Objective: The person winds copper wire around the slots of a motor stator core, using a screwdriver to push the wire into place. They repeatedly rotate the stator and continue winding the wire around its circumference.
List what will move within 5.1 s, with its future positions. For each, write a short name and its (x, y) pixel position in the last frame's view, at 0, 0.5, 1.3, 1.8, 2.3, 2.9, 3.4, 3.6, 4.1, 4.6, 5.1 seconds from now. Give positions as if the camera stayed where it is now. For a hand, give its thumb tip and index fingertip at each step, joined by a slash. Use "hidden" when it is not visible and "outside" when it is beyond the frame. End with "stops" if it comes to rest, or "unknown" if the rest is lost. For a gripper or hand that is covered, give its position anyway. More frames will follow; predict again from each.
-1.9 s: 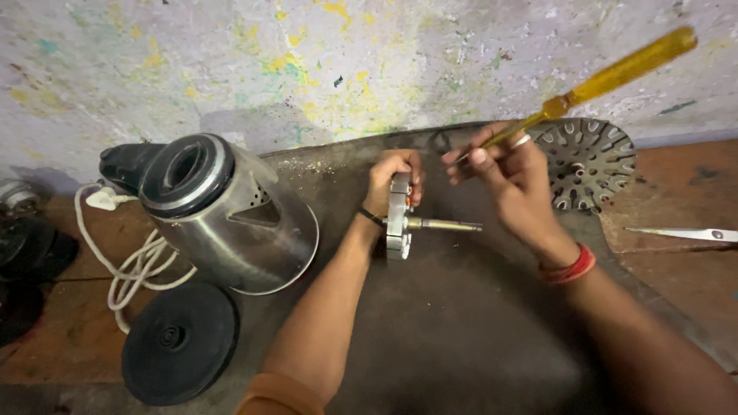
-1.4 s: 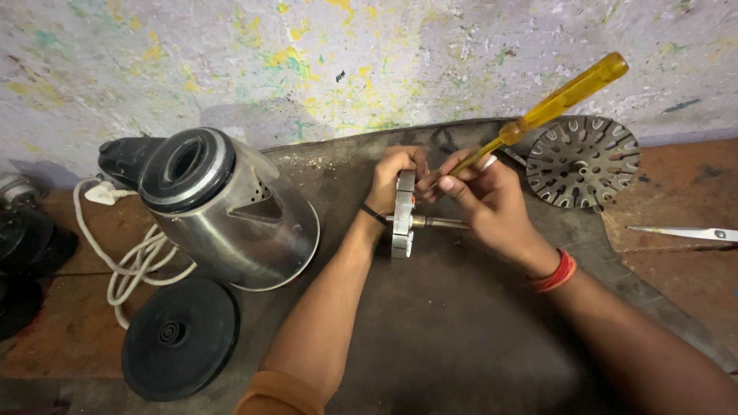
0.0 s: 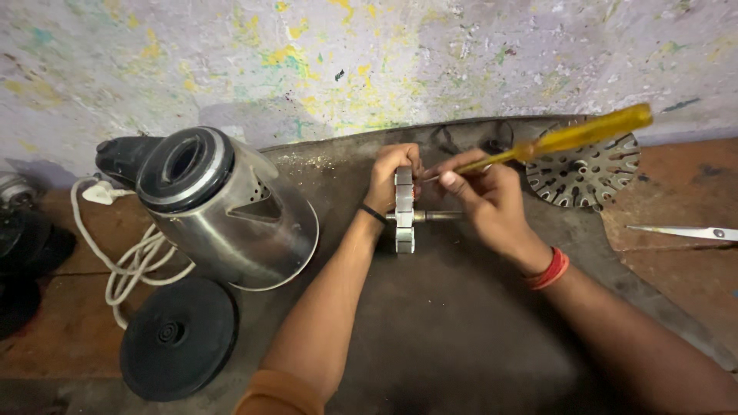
slotted metal stator core with shaft: (404, 212) (410, 214) (429, 204) (423, 205) (426, 208) (429, 207) (434, 213) (427, 208) (400, 198) (398, 188) (387, 192)
yellow-handled screwdriver: (530, 149) (516, 142) (495, 177) (455, 170) stops
thin copper wire: hidden hidden (440, 274) (443, 275) (475, 278) (488, 288) (474, 308) (473, 286) hidden hidden hidden
left hand: (406, 159)/(411, 173) (412, 160)/(413, 177) (404, 150)/(399, 165) (428, 159)/(427, 165) (435, 163)/(437, 167) (421, 170)/(435, 164) (424, 155)/(417, 169) (410, 145)/(403, 170) (370, 191)/(361, 196) (385, 212)/(378, 202) (388, 229)/(380, 218)
right hand: (444, 176)/(439, 172) (440, 178)/(442, 179) (521, 203)/(533, 205) (433, 204)/(460, 221) (457, 226)/(449, 227) (487, 221)/(471, 220) (471, 196)/(483, 183) (472, 200)/(473, 187) (443, 227)/(451, 207) (451, 212)/(459, 200) (456, 204)/(457, 196)

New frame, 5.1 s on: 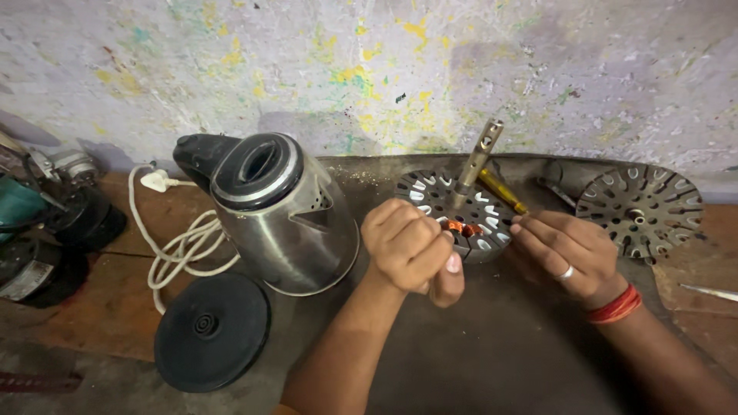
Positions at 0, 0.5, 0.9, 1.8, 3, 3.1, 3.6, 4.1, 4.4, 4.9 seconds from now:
slotted metal stator core with shaft: (454, 214) (476, 212) (491, 201) (492, 205) (489, 208) (485, 206) (485, 203) (482, 201) (477, 198) (473, 194)
thin copper wire: hidden (501, 294) (498, 293) (508, 267) (499, 254) (496, 253) (501, 262) (507, 271) (510, 285) (501, 284)
left hand: (451, 251)/(443, 239) (448, 179)/(439, 189) (494, 197)/(497, 168) (493, 207)/(501, 181) (497, 215)/(511, 184) (490, 212)/(498, 186) (476, 201)/(489, 175) (473, 198)/(476, 179) (474, 189)/(483, 159) (461, 160)/(473, 153)
right hand: (513, 233)/(517, 226) (520, 222)/(522, 205) (515, 204)/(523, 188) (521, 196)/(524, 187) (539, 175)/(537, 176) (543, 175)/(540, 179) (528, 191)/(526, 194) (499, 227)/(496, 231) (496, 236)/(488, 231) (492, 234)/(486, 231)

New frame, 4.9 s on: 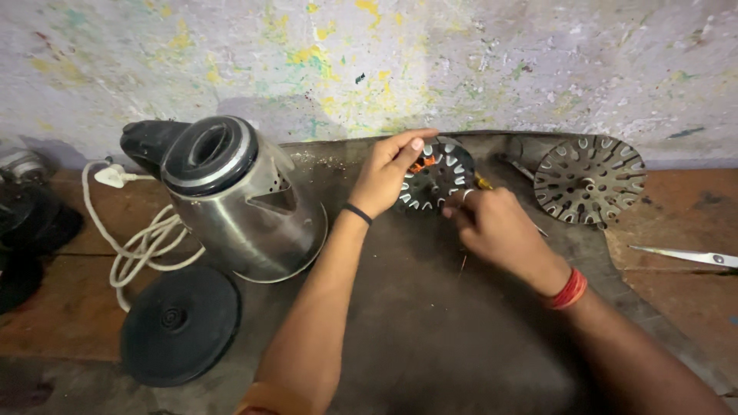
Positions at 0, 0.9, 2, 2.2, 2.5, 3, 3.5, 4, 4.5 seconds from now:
slotted metal stator core with shaft: (435, 175) (442, 175) (450, 183) (452, 183) (454, 183) (455, 180) (452, 180) stops
thin copper wire: (464, 262) (447, 231) (454, 240) (453, 240) (449, 245) (449, 251) (439, 252) (439, 256) (432, 259)
left hand: (422, 142)/(434, 134) (443, 180)/(451, 150) (456, 175)/(463, 148) (457, 182)/(475, 140) (454, 178)/(471, 153) (467, 183)/(465, 148) (459, 181)/(469, 150) (449, 172)/(465, 145) (446, 159)/(448, 137)
right hand: (453, 213)/(448, 211) (465, 189)/(464, 187) (482, 158)/(480, 161) (485, 156)/(480, 161) (489, 157)/(486, 167) (481, 161)/(479, 154) (474, 175)/(473, 155) (458, 178)/(459, 163) (456, 177)/(484, 161)

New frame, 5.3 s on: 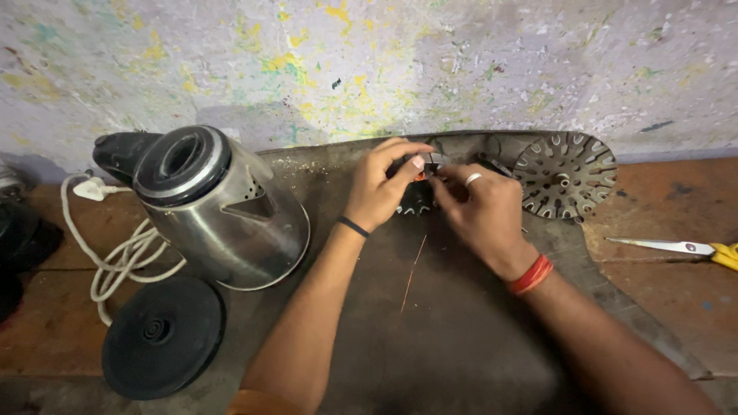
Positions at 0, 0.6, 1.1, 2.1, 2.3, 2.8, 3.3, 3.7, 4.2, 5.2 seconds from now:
slotted metal stator core with shaft: (420, 181) (416, 183) (415, 179) (398, 179) (399, 180) (398, 178) (394, 177) (404, 178) (409, 181) (410, 181)
thin copper wire: (413, 270) (414, 267) (406, 265) (432, 271) (420, 290) (427, 292) (434, 294) (440, 295) hidden hidden
left hand: (421, 159)/(429, 151) (418, 157)/(432, 145) (408, 155)/(420, 143) (391, 158)/(391, 159) (392, 155)/(392, 150) (395, 160)/(391, 148) (390, 157)/(385, 143) (393, 150)/(399, 141) (412, 162)/(402, 147) (418, 170)/(411, 148)
right hand: (436, 180)/(443, 169) (428, 173)/(440, 168) (428, 187)/(435, 180) (420, 225)/(412, 228) (408, 243)/(401, 245) (390, 259)/(375, 260) (478, 262)/(425, 246) (433, 180)/(413, 203) (626, 197)/(559, 193) (426, 203)/(437, 208)

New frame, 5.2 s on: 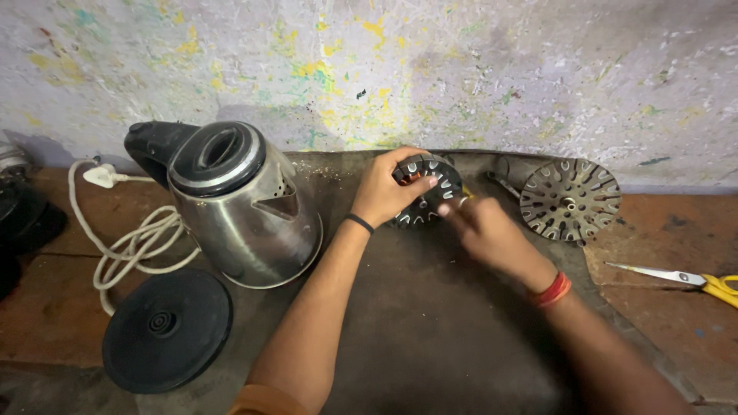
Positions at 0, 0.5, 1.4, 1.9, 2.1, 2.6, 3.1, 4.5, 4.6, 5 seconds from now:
slotted metal stator core with shaft: (424, 190) (437, 199) (441, 199) (443, 200) (443, 200) (443, 200) (446, 200) (431, 195) stops
thin copper wire: hidden hidden hidden (499, 292) (505, 287) (500, 317) (501, 317) (485, 323) stops
left hand: (433, 180)/(427, 158) (449, 201)/(440, 180) (449, 211)/(454, 176) (445, 211)/(470, 169) (450, 209)/(477, 169) (450, 209)/(472, 156) (449, 210)/(469, 174) (438, 186)/(437, 170) (441, 180)/(439, 169) (447, 187)/(439, 170)
right hand: (440, 212)/(448, 218) (425, 269)/(430, 269) (481, 182)/(478, 176) (475, 177)/(474, 172) (474, 174)/(476, 164) (478, 171)/(474, 166) (472, 173)/(469, 169) (459, 188)/(457, 208) (458, 187)/(459, 211) (466, 184)/(460, 208)

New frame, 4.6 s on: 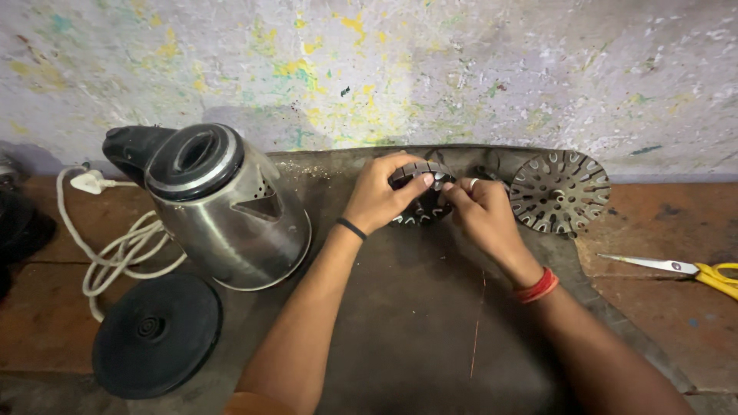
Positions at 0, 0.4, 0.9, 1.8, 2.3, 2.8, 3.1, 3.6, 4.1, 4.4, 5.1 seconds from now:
slotted metal stator core with shaft: (420, 193) (423, 193) (424, 193) (404, 186) (403, 186) (402, 185) (403, 185) (401, 186) (401, 187) (407, 189) (412, 191)
thin copper wire: (477, 323) (477, 318) (479, 323) (479, 328) (474, 328) (473, 329) (476, 330) (470, 331) (464, 332) (471, 342) (473, 353)
left hand: (429, 179)/(427, 167) (436, 185)/(427, 168) (432, 183)/(428, 168) (399, 165)/(394, 164) (401, 166)/(396, 142) (405, 161)/(397, 163) (405, 165)/(399, 163) (401, 167)/(392, 157) (403, 168)/(397, 144) (409, 174)/(409, 151) (415, 181)/(417, 153)
right hand: (448, 185)/(449, 209) (455, 182)/(449, 206) (442, 200)/(440, 219) (420, 223)/(437, 239) (426, 205)/(425, 201) (422, 220)/(424, 218) (424, 227)/(425, 228) (409, 245)/(409, 241) (412, 236)/(422, 236) (399, 262)/(408, 258) (398, 258)/(404, 258)

